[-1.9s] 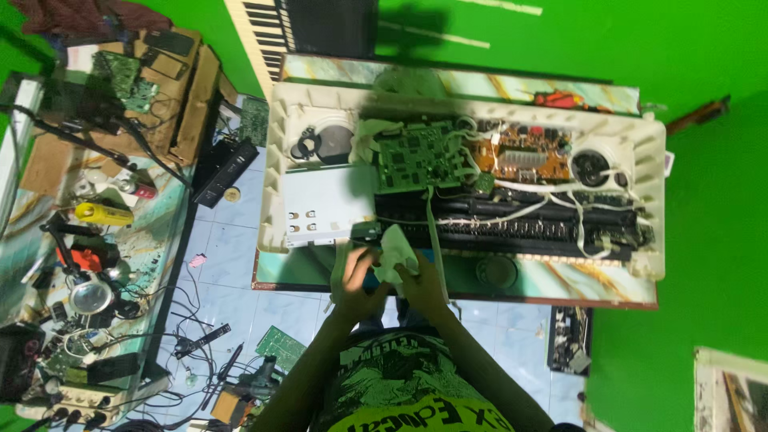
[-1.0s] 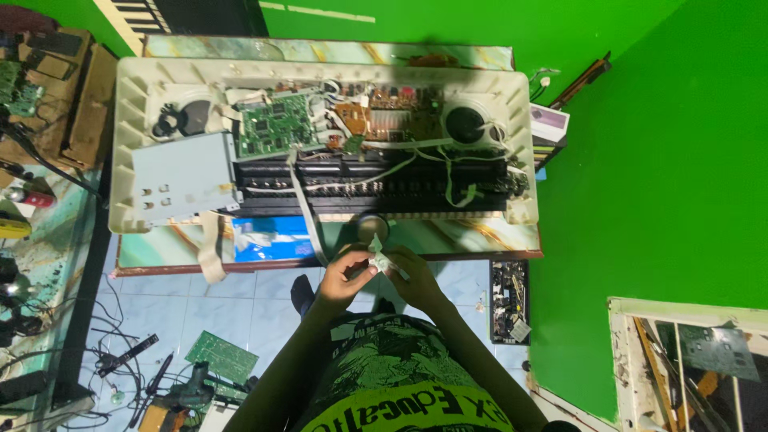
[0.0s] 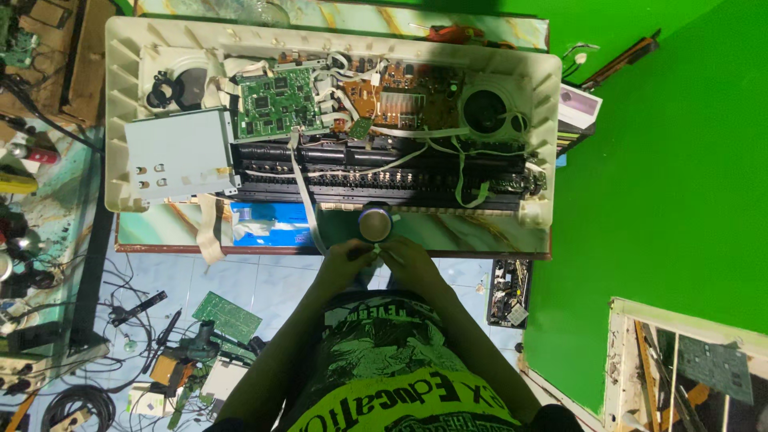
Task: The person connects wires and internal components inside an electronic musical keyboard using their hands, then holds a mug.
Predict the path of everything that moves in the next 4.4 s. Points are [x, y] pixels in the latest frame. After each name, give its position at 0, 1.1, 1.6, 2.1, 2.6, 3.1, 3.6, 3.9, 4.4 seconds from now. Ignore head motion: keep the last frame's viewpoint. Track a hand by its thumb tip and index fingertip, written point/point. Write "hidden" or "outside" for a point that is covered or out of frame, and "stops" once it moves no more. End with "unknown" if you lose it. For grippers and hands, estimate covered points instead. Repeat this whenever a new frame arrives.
white tissue: [377, 250] [378, 225] [383, 220] [384, 222] [383, 224] [397, 225] [404, 208] [426, 204] [477, 235]
small black component: hidden [348, 235] [345, 234] [356, 235] [357, 235] [359, 235] [367, 220] hidden hidden
left hand: [372, 257]/[371, 248] [361, 229]/[361, 227] [358, 227]/[355, 224] [375, 231]/[369, 217] [375, 230]/[372, 221] [374, 230]/[372, 223] [377, 218]/[374, 208] [398, 214]/[397, 195] [464, 249]/[467, 229]
right hand: [383, 255]/[383, 247] [377, 232]/[373, 227] [383, 226]/[379, 220] [389, 224]/[380, 221] [382, 228]/[378, 220] [393, 229]/[391, 224] [396, 214]/[401, 203] [418, 207]/[424, 194] [479, 244]/[488, 229]

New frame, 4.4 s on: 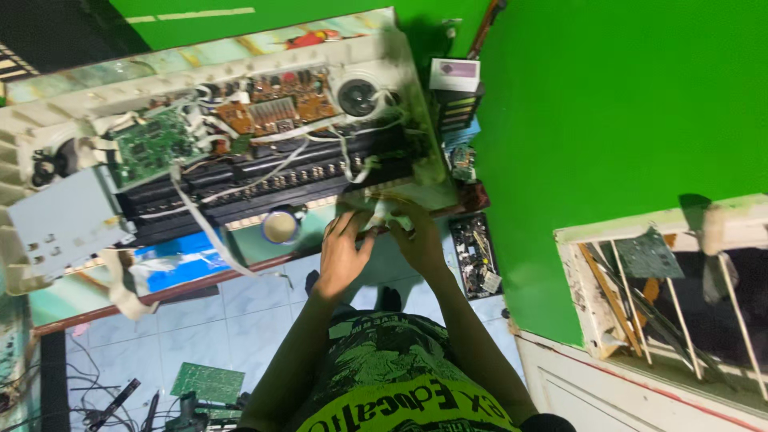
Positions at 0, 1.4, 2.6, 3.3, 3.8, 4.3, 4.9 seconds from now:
white tissue: [386, 216] [471, 202] [441, 193] [437, 191] [439, 195] [443, 196] [449, 189]
left hand: [371, 232]/[368, 212] [448, 214]/[446, 196] [443, 196]/[434, 189] [440, 197]/[438, 191] [440, 198]/[435, 192] [441, 198]/[436, 192] [435, 201]/[430, 194]
right hand: [390, 223]/[395, 207] [465, 204]/[467, 194] [450, 193]/[446, 190] [447, 197]/[444, 195] [452, 194]/[439, 193] [450, 190]/[438, 185] [443, 199]/[447, 189]

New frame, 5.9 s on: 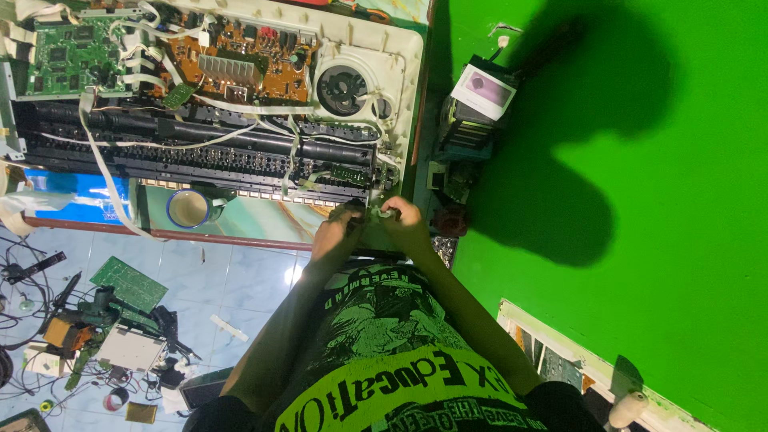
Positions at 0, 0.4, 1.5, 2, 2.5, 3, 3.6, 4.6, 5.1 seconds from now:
white tissue: [388, 212] [378, 218] [385, 209] [366, 213] [356, 214] [382, 202] [376, 217] [393, 204] [375, 219]
right hand: [382, 217]/[382, 213] [378, 222]/[377, 219] [381, 209]/[379, 205] [377, 210]/[362, 210] [372, 216]/[359, 212] [380, 217]/[381, 203] [385, 210]/[381, 198] [386, 208]/[382, 203] [385, 216]/[374, 211]

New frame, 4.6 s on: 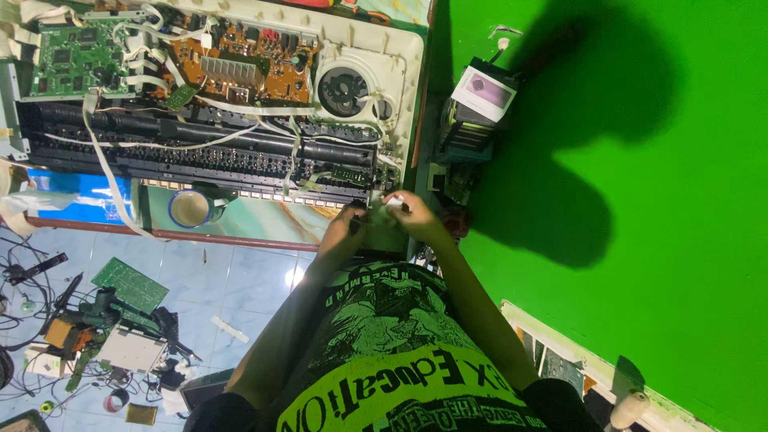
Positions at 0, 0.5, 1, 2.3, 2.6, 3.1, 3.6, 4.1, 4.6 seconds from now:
white tissue: [394, 204] [376, 220] [375, 221] [376, 212] [393, 204] [386, 215] [386, 217] [381, 212] [376, 208]
right hand: [386, 208]/[382, 204] [385, 217]/[374, 211] [385, 219]/[375, 212] [387, 216]/[379, 205] [396, 207]/[396, 200] [398, 211]/[391, 202] [394, 197]/[396, 218] [391, 213]/[386, 203] [393, 207]/[385, 198]

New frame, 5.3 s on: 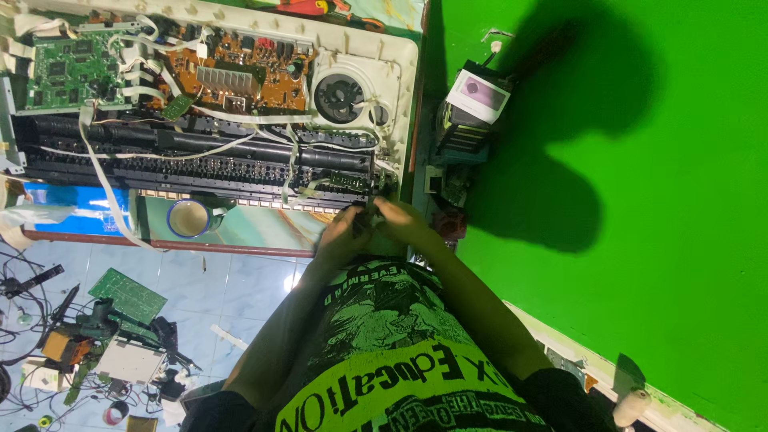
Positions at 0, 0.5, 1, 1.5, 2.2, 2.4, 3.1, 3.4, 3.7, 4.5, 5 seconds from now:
white tissue: [378, 218] [376, 224] [383, 220] [389, 226] [394, 226] [391, 224] [397, 208] [396, 199] [392, 207] [386, 224] [383, 229]
small black component: [360, 220] [360, 221] [360, 220] [369, 230] [367, 227] [363, 226] [365, 227] [367, 234] stops
left hand: [372, 228]/[363, 217] [369, 226]/[364, 219] [370, 230]/[369, 217] [378, 232]/[375, 217] [386, 229]/[380, 219] [382, 227]/[376, 220] [379, 224]/[372, 214] [380, 228]/[369, 220] [386, 234]/[366, 229] stops
right hand: [376, 199]/[378, 210] [386, 226]/[377, 217] [388, 229]/[383, 215] [388, 235]/[380, 224] [391, 233]/[383, 222] [389, 231]/[382, 219] [396, 215]/[389, 205] [400, 203]/[390, 199] [397, 208]/[386, 207] [390, 218]/[379, 220] [382, 216]/[375, 218]

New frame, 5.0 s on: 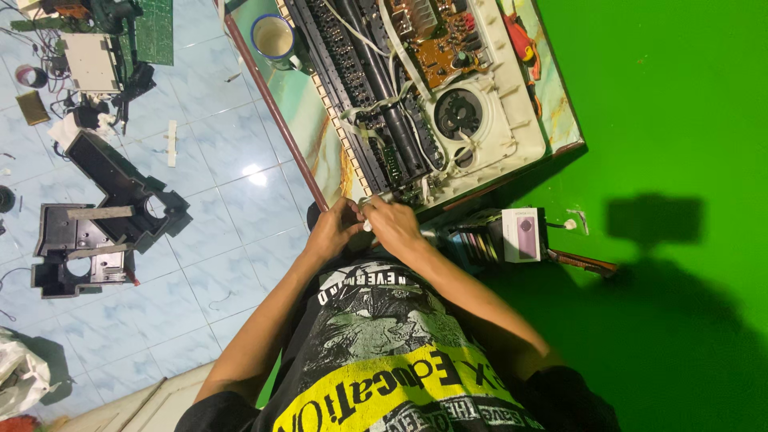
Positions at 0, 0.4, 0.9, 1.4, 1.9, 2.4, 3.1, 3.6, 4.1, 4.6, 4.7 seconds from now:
white tissue: [366, 224] [365, 221] [387, 204] [365, 214] [379, 197] [371, 196] [360, 201] [375, 221] [373, 215] [379, 220] [378, 223]
left hand: [361, 227]/[355, 213] [363, 224]/[356, 207] [359, 215]/[352, 203] [355, 213]/[351, 202] [353, 208]/[357, 197] [355, 205]/[357, 195] [356, 206]/[355, 195] [364, 224]/[365, 211] [370, 229]/[359, 201] stops
right hand: [377, 216]/[371, 212] [371, 223]/[371, 216] [386, 210]/[387, 202] [365, 215]/[365, 210] [383, 201]/[381, 189] [384, 197]/[379, 185] [372, 202]/[369, 195] [390, 218]/[381, 215] [393, 222]/[382, 220] [384, 224]/[382, 224] [385, 229]/[381, 227]

